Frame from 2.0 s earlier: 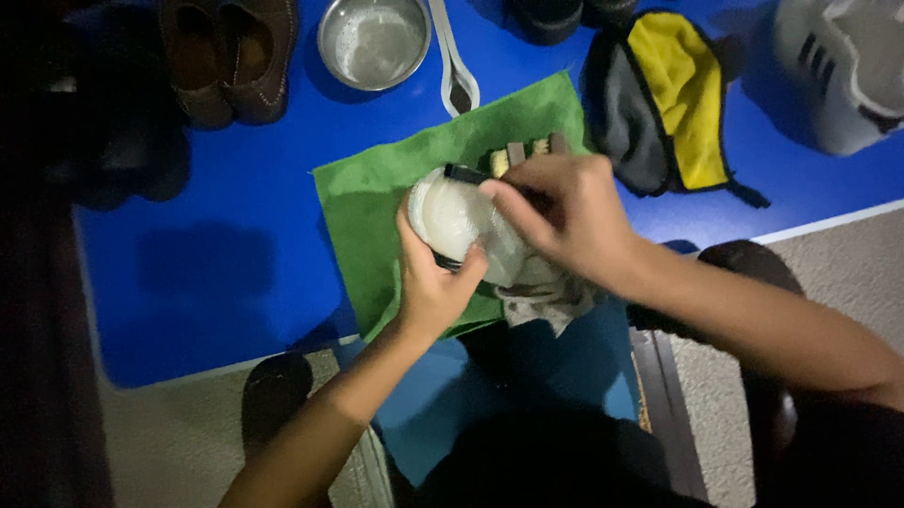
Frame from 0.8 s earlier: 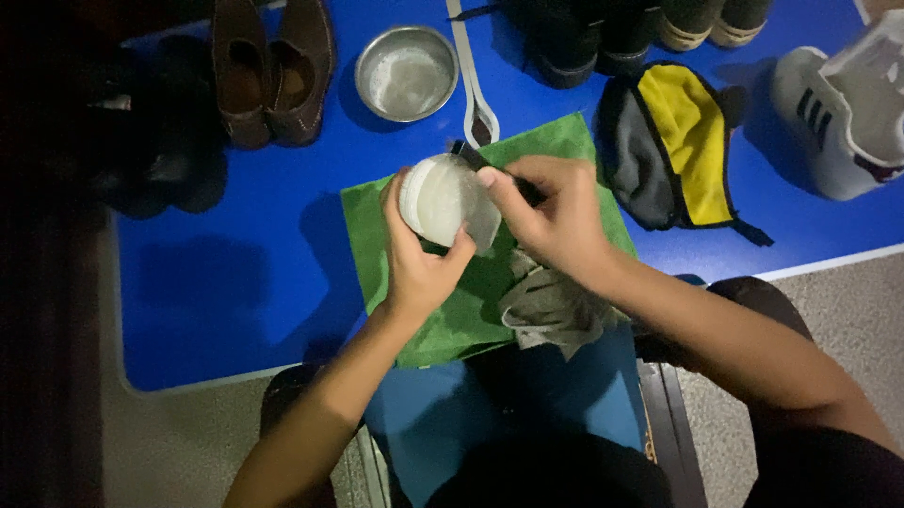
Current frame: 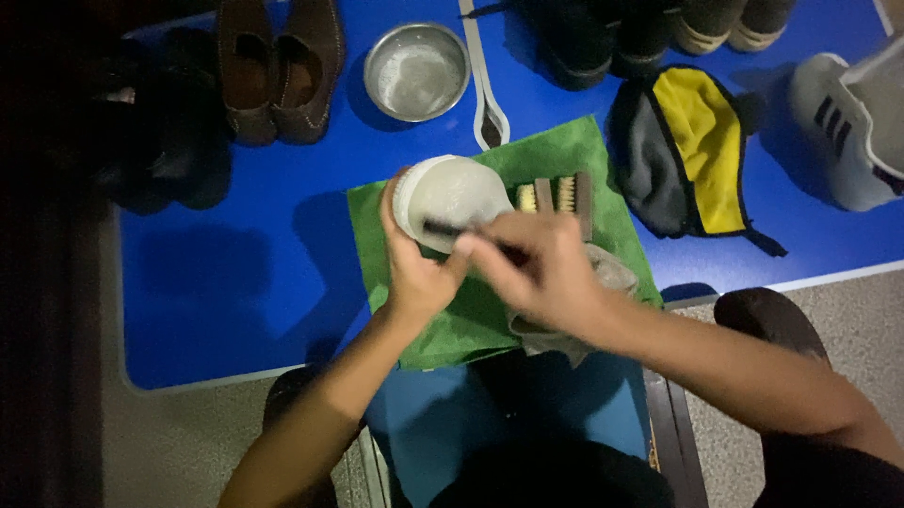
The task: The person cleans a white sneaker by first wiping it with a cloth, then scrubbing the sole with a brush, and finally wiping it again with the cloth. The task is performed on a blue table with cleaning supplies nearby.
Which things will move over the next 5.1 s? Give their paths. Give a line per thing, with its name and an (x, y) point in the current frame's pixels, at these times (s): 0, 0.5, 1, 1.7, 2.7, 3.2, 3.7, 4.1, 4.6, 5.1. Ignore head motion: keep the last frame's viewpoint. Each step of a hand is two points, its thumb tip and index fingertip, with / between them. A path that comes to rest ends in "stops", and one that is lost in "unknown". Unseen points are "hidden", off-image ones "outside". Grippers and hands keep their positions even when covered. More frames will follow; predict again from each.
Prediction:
white sneaker with black stripes: (452, 205) (455, 212) (453, 207) (448, 210) (457, 242) (459, 238) (457, 227) (450, 217) stops
black toothbrush: (494, 246) (492, 252) (501, 250) (507, 228) (509, 232) (513, 220) (525, 198) (524, 214) (524, 202) (526, 202)
left hand: (470, 233)/(394, 178) (470, 234)/(398, 182) (467, 233)/(398, 177) (466, 236)/(401, 180) (446, 236)/(415, 161) (444, 233)/(427, 166) (443, 227)/(423, 166) (450, 228)/(408, 160) (453, 232)/(409, 168) (456, 234)/(404, 175)
right hand: (468, 228)/(485, 254) (471, 231)/(484, 259) (468, 227)/(485, 257) (481, 216)/(494, 245) (483, 211)/(509, 234) (488, 210)/(517, 228) (498, 203)/(525, 221) (498, 200)/(529, 230) (497, 202)/(527, 229) (497, 194)/(539, 223)

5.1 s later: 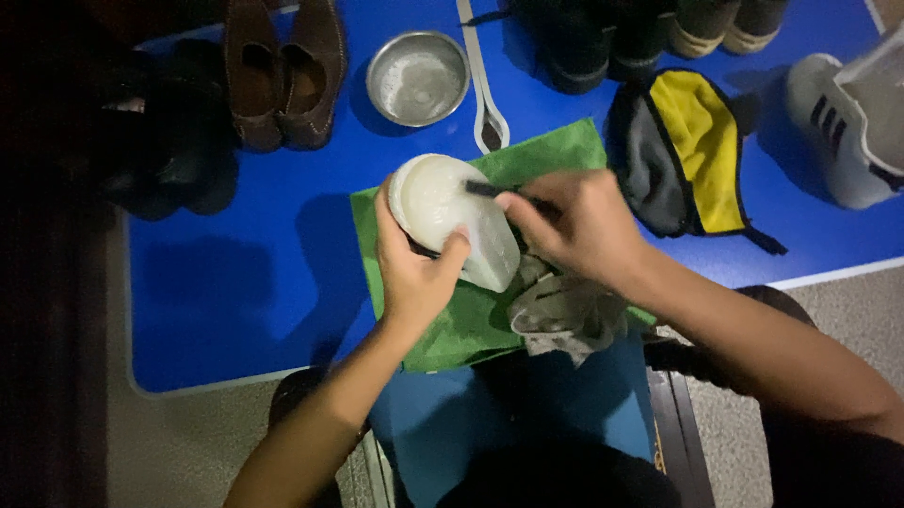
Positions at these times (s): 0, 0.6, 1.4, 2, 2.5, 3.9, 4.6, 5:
white sneaker with black stripes: (455, 220) (464, 230) (492, 267) (500, 282) (476, 264) (486, 282) (500, 294) (489, 285)
black toothbrush: (528, 200) (517, 212) (530, 195) (540, 208) (566, 177) (555, 215) stops
left hand: (460, 234)/(408, 175) (470, 236)/(414, 174) (479, 255)/(467, 182) (491, 273)/(482, 200) (488, 279)/(476, 201) (499, 285)/(489, 210) (499, 273)/(485, 206) (489, 267)/(468, 196)
right hand: (500, 192)/(540, 221) (487, 215)/(515, 227) (523, 204)/(544, 214) (527, 213)/(557, 219) (524, 189)/(563, 194) (546, 189)/(569, 219) (536, 193)/(564, 224) (538, 195)/(564, 227)

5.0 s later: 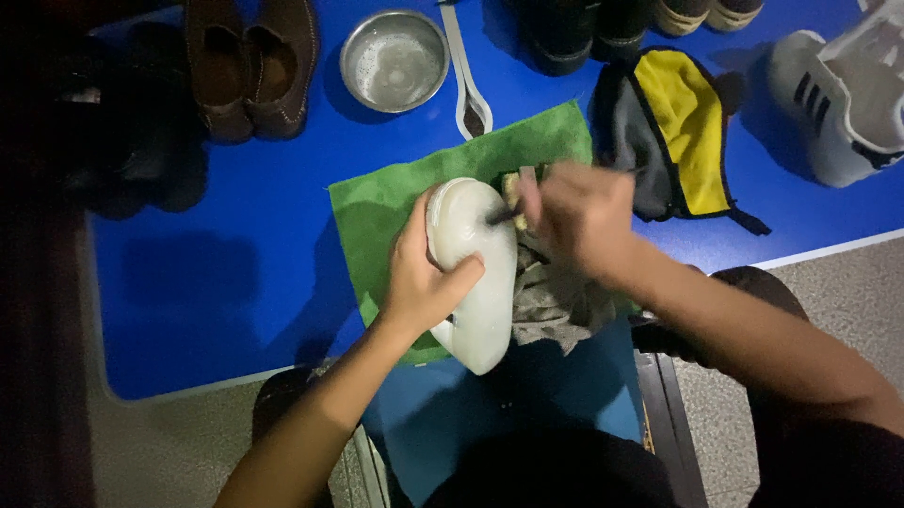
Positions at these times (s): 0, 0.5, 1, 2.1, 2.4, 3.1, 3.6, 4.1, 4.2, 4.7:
white sneaker with black stripes: (476, 275) (477, 262) (477, 254) (481, 268) (482, 271) (506, 296) (511, 298) stops
black toothbrush: (537, 203) (536, 202) (545, 183) (541, 191) (539, 197) (565, 173) (583, 162) (556, 190) (565, 177) (554, 181)
left hand: (476, 257)/(451, 183) (476, 252)/(443, 181) (473, 249)/(432, 178) (482, 261)/(446, 189) (478, 262)/(447, 189) (498, 279)/(475, 212) (504, 282)/(482, 215) (507, 281)/(477, 213) (507, 279)/(479, 210) (514, 279)/(485, 212)
right hand: (524, 180)/(552, 212) (523, 182)/(550, 215) (526, 165)/(554, 199) (523, 164)/(559, 192) (524, 169)/(556, 194) (526, 168)/(559, 195) (527, 170)/(562, 194) (519, 179)/(555, 204) (525, 171)/(561, 198) (524, 169)/(559, 197)

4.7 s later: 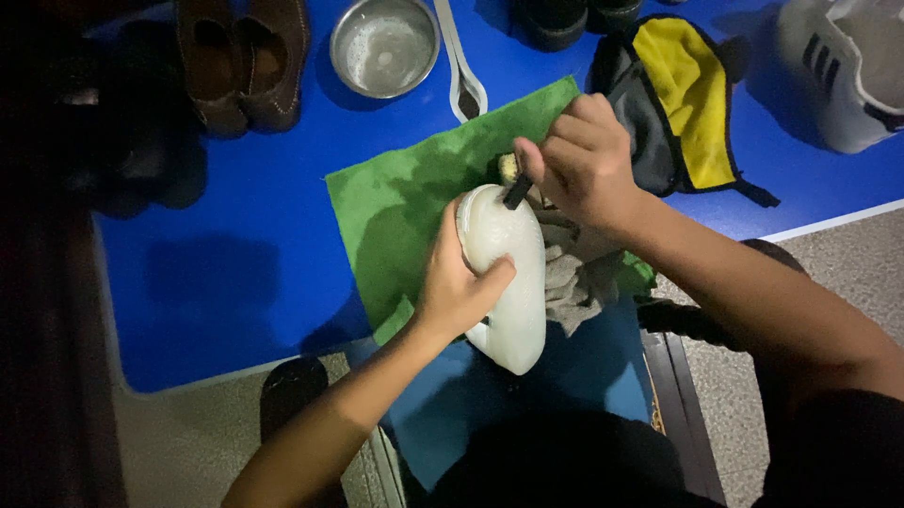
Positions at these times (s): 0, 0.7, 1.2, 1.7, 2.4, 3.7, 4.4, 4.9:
white sneaker with black stripes: (507, 277) (497, 270) (486, 264) (485, 264) (430, 237) (453, 240) (452, 247) (459, 243)
black toothbrush: (545, 161) (533, 186) (543, 173) (544, 134) (472, 150) stops
grey cloth: (579, 275) (579, 275) (579, 275) (579, 275) (542, 281) (481, 167) (490, 215) (493, 202)
left hand: (507, 261)/(476, 195) (503, 260)/(467, 189) (492, 257)/(465, 187) (485, 258)/(456, 184) (416, 221)/(386, 150) (457, 241)/(417, 165) (463, 242)/(427, 163) (469, 244)/(418, 154)
right hand: (513, 149)/(550, 176) (504, 163)/(536, 187) (510, 161)/(555, 178) (541, 96)/(581, 138) (528, 234)/(542, 231) (480, 201)/(483, 166) (473, 210)/(477, 165) (469, 222)/(481, 166)

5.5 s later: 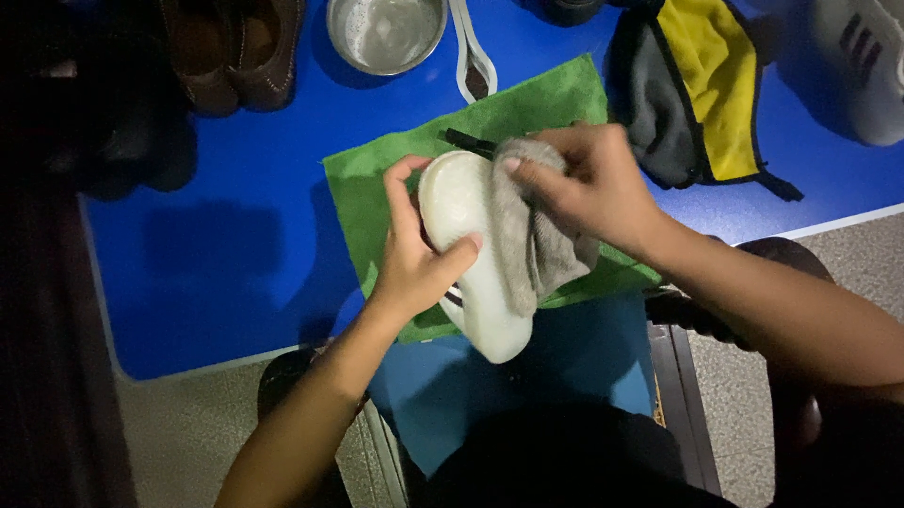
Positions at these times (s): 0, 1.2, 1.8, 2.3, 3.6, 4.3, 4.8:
white sneaker with black stripes: (476, 257) (479, 270) (472, 275) (474, 267) (463, 291) (470, 298) (477, 271)
grey cloth: (537, 223) (558, 220) (528, 232) (546, 219) (532, 244) (536, 221) (540, 235)
left hand: (475, 244)/(430, 163) (482, 254)/(466, 177) (492, 253)/(474, 184) (483, 243)/(463, 175) (479, 253)/(472, 194) (489, 257)/(477, 200) (480, 243)/(463, 170)
right hand: (514, 174)/(517, 157) (533, 216)/(528, 173) (505, 225)/(516, 192) (519, 208)/(538, 180) (505, 237)/(526, 212) (512, 251)/(523, 231) (507, 230)/(505, 198)

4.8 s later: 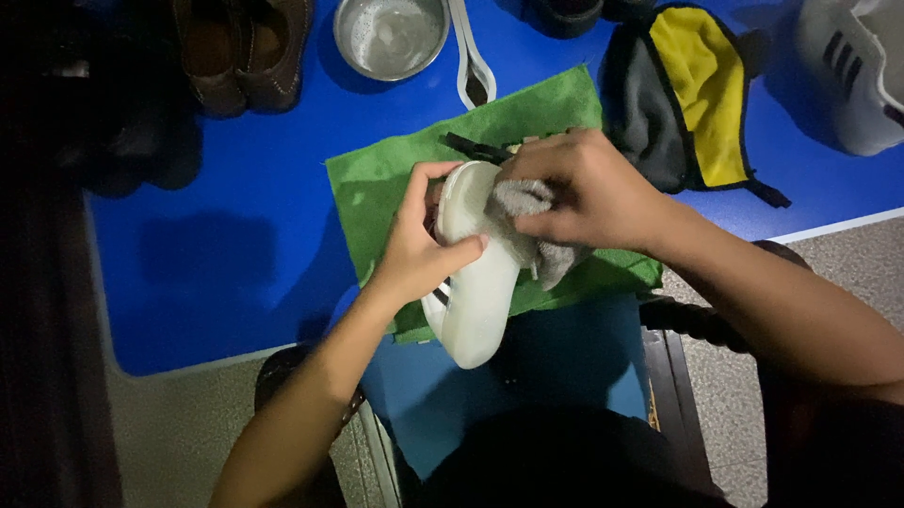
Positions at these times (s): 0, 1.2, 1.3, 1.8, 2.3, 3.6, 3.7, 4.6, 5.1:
white sneaker with black stripes: (476, 267) (461, 292) (462, 293) (460, 314) (474, 272) (463, 214) (463, 215) (469, 223) (457, 195)
grey cloth: (537, 226) (535, 200) (538, 199) (547, 203) (540, 213) (535, 256) (534, 261) (546, 302) (534, 218)
left hand: (479, 239)/(463, 169) (475, 256)/(474, 195) (478, 256)/(476, 198) (487, 269)/(479, 217) (477, 251)/(461, 178) (474, 237)/(437, 174) (477, 235)/(439, 175) (493, 241)/(437, 188) (475, 216)/(435, 155)
right hand: (505, 225)/(503, 195) (507, 213)/(527, 223) (505, 220)/(528, 230) (495, 234)/(517, 246) (501, 206)/(517, 182) (473, 221)/(483, 234) (473, 228)/(477, 238) (484, 246)/(483, 251) (514, 193)/(518, 185)

